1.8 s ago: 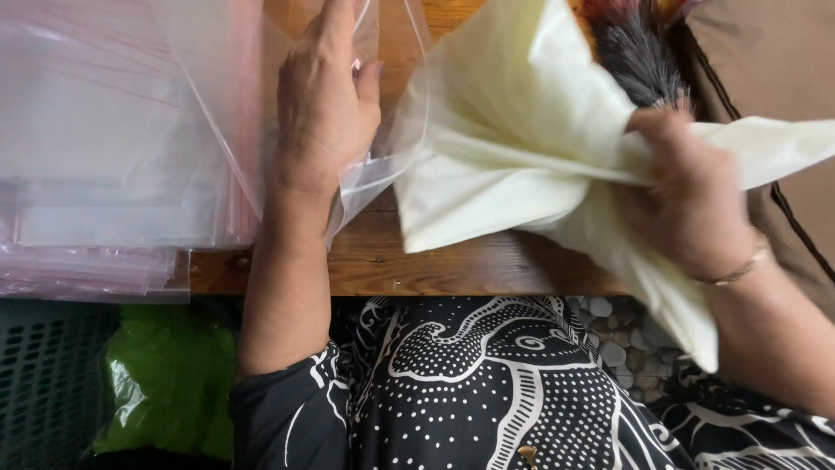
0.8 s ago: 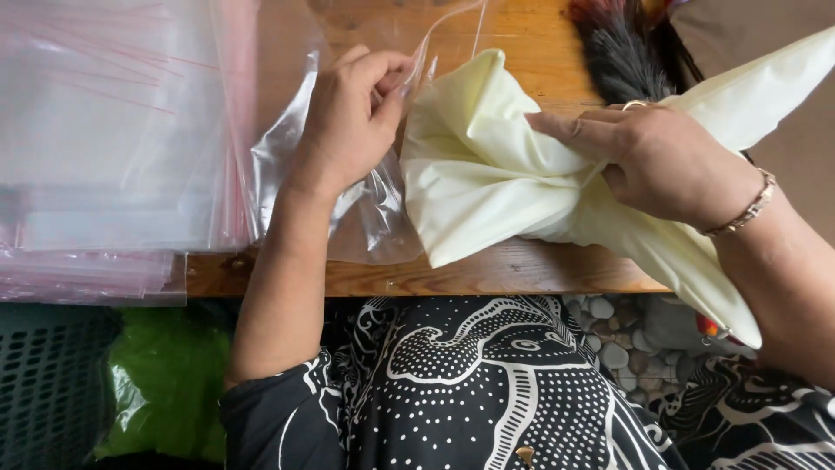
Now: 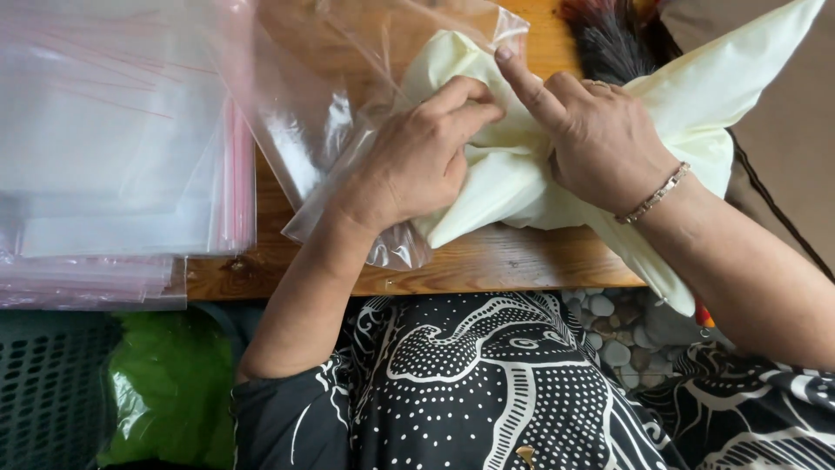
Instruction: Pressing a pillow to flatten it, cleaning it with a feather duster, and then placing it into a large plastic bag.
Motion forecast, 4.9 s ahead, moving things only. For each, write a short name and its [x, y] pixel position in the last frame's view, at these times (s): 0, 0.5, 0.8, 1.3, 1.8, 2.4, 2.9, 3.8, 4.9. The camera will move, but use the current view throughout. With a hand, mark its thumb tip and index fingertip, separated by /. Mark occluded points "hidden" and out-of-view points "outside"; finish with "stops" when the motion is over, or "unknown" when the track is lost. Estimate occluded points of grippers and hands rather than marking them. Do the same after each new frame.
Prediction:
pale yellow pillow: [548, 150] [565, 127] [563, 112] [549, 108] [547, 162] [531, 141] [544, 125] [565, 151] [546, 125]
clear plastic zip bag: [352, 104] [375, 77] [372, 77] [380, 89] [342, 94] [319, 116] [333, 112] [355, 116] [363, 96]
left hand: [454, 139]/[500, 122] [382, 154]/[379, 128] [419, 170]/[415, 161] [487, 168]/[493, 163] [447, 151]/[449, 94] [479, 119]/[450, 43] [507, 133]/[481, 51] [630, 131]/[586, 39] [518, 80]/[506, 58]
right hand: [560, 128]/[509, 58] [598, 106]/[543, 51] [596, 98]/[553, 28] [575, 82]/[570, 22] [495, 165]/[493, 83] [506, 190]/[548, 38] [573, 153]/[593, 73] [609, 132]/[613, 135] [583, 112]/[552, 91]

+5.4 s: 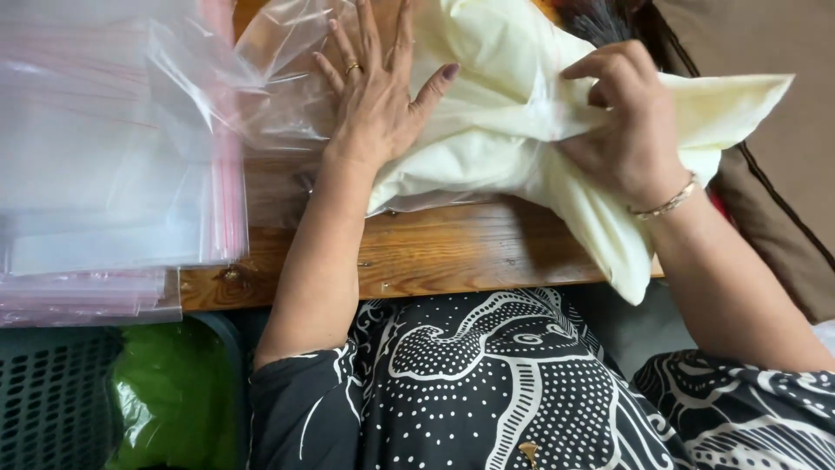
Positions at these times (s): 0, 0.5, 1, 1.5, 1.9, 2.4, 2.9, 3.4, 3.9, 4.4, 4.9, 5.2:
pale yellow pillow: [541, 117] [552, 117] [525, 95] [490, 110] [470, 89] [468, 84] [493, 70] [459, 82] [459, 84] [522, 120] [394, 116] [354, 109]
clear plastic zip bag: [352, 98] [346, 93] [332, 104] [317, 104] [322, 101] [314, 76] [379, 53] [351, 53] [342, 61] [355, 112] [315, 126] [296, 124]
left hand: [451, 72]/[407, 1] [457, 97]/[419, 6] [537, 95]/[504, 1] [454, 25]/[454, 30] [527, 21]/[528, 50] [488, 71]/[450, 5] [485, 125]/[441, 61] [444, 112]/[411, 65] [446, 101]/[422, 35] [532, 82]/outside [511, 51]/outside [530, 46]/outside
right hand: [560, 122]/[571, 72] [593, 166]/[638, 63] [545, 72]/[532, 71] [523, 86]/[510, 101] [502, 89]/[493, 108] [485, 66]/outside [521, 11]/[551, 12] [520, 80]/[556, 8] [502, 190]/[543, 43] [687, 119]/[648, 76] [531, 108]/[523, 81] [481, 94]/[512, 61]

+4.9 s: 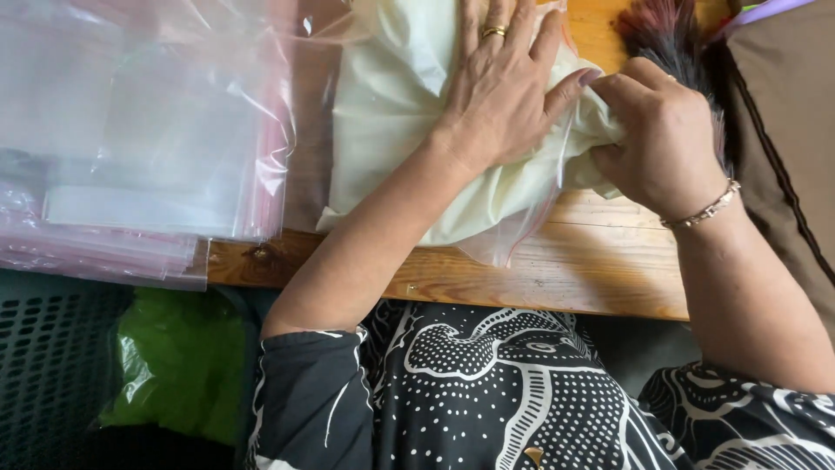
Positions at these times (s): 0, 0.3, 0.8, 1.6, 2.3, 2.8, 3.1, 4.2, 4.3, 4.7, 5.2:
pale yellow pillow: [457, 117] [420, 106] [421, 109] [491, 98] [416, 97] [440, 108] [496, 113] [472, 98] [474, 99] [478, 86] [521, 111]
clear plastic zip bag: [378, 117] [361, 113] [363, 108] [478, 105] [448, 105] [460, 109] [509, 113] [485, 99] [487, 99] [504, 88] [542, 112]
left hand: [596, 72]/[555, 11] [619, 71]/[585, 0] [582, 65]/outside [588, 78]/outside [636, 83]/outside [580, 91]/[551, 14] [519, 71]/outside [497, 56]/[455, 46] [496, 54]/[457, 32] [509, 50]/outside [566, 155]/[538, 82]
right hand: [598, 131]/[596, 102] [551, 109]/[590, 81] [550, 166]/[547, 111] [686, 47]/[652, 61] [640, 26]/outside [653, 59]/[661, 61] [744, 40]/[714, 52] [583, 112]/[604, 121] [590, 107]/[592, 108] [699, 50]/[671, 88] [716, 84]/[788, 22]

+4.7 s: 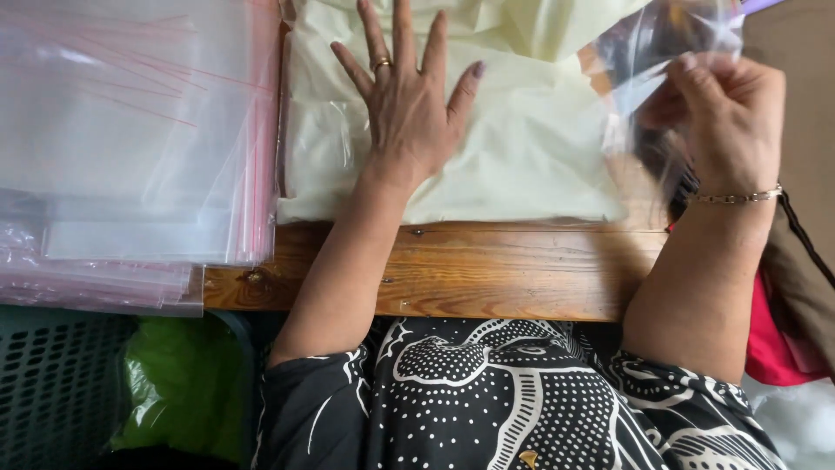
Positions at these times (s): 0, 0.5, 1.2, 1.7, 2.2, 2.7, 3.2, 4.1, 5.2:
pale yellow pillow: [457, 104] [501, 126] [501, 130] [504, 114] [505, 115] [514, 132] [494, 124] [510, 130] [507, 140]
clear plastic zip bag: [483, 104] [521, 126] [514, 130] [510, 114] [518, 115] [527, 132] [507, 123] [516, 130] [513, 140]
left hand: [483, 69]/[442, 17] [546, 168]/[516, 96] [492, 109]/[468, 49] [486, 107]/[464, 58] [480, 101]/[444, 50] [496, 109]/[452, 102] [480, 99]/[451, 52] [463, 98]/[443, 51] [415, 68]/[347, 32]
right hand: [672, 58]/[648, 96] [692, 90]/[758, 28] [501, 126]/[508, 97] [529, 99]/[556, 48] [490, 159]/[509, 104] [567, 89]/[563, 53] [504, 31]/[521, 48] [490, 41]/[501, 39] [442, 43]/[473, 33]

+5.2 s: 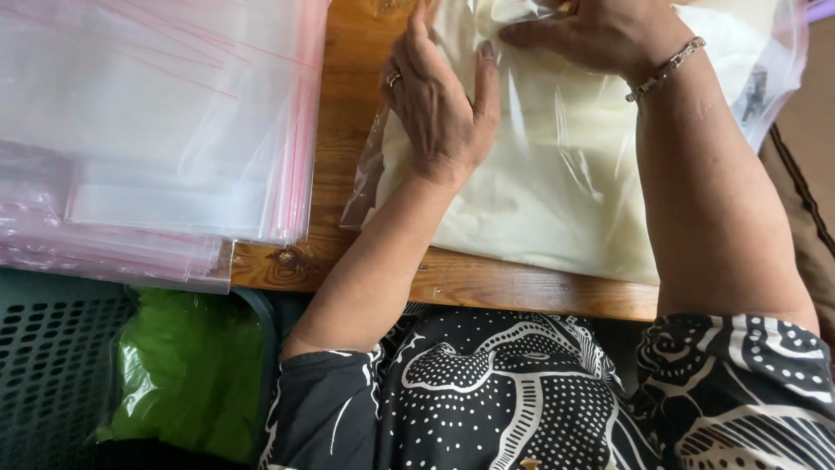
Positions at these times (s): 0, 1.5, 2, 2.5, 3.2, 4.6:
pale yellow pillow: [561, 131] [569, 137] [571, 137] [555, 125] [538, 98] [534, 108]
clear plastic zip bag: [568, 131] [569, 137] [571, 137] [555, 125] [532, 97] [534, 108]
left hand: [484, 50]/[420, 8] [514, 64]/[443, 4] [523, 59]/[475, 31] [470, 35]/[391, 4] [515, 76]/[491, 20] [572, 102]/[573, 66]

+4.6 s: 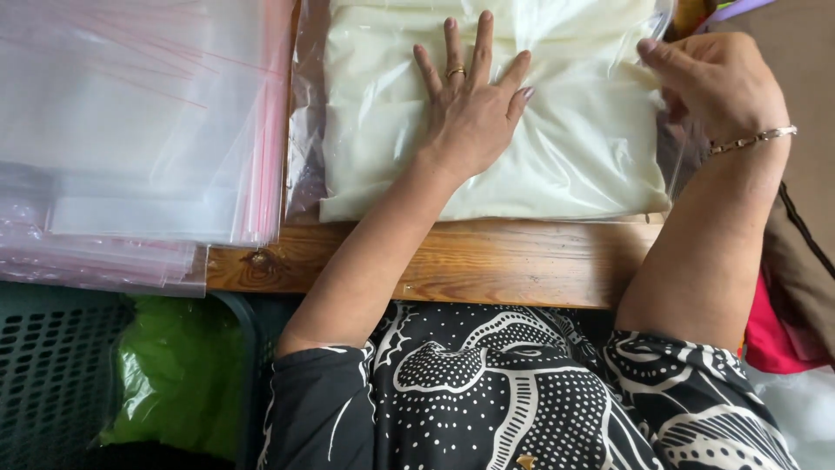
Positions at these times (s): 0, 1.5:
pale yellow pillow: [496, 98] [507, 134]
clear plastic zip bag: [496, 98] [514, 134]
left hand: [531, 90]/[531, 54] [501, 45]/outside
right hand: [646, 39]/[671, 89] [648, 138]/[620, 121]

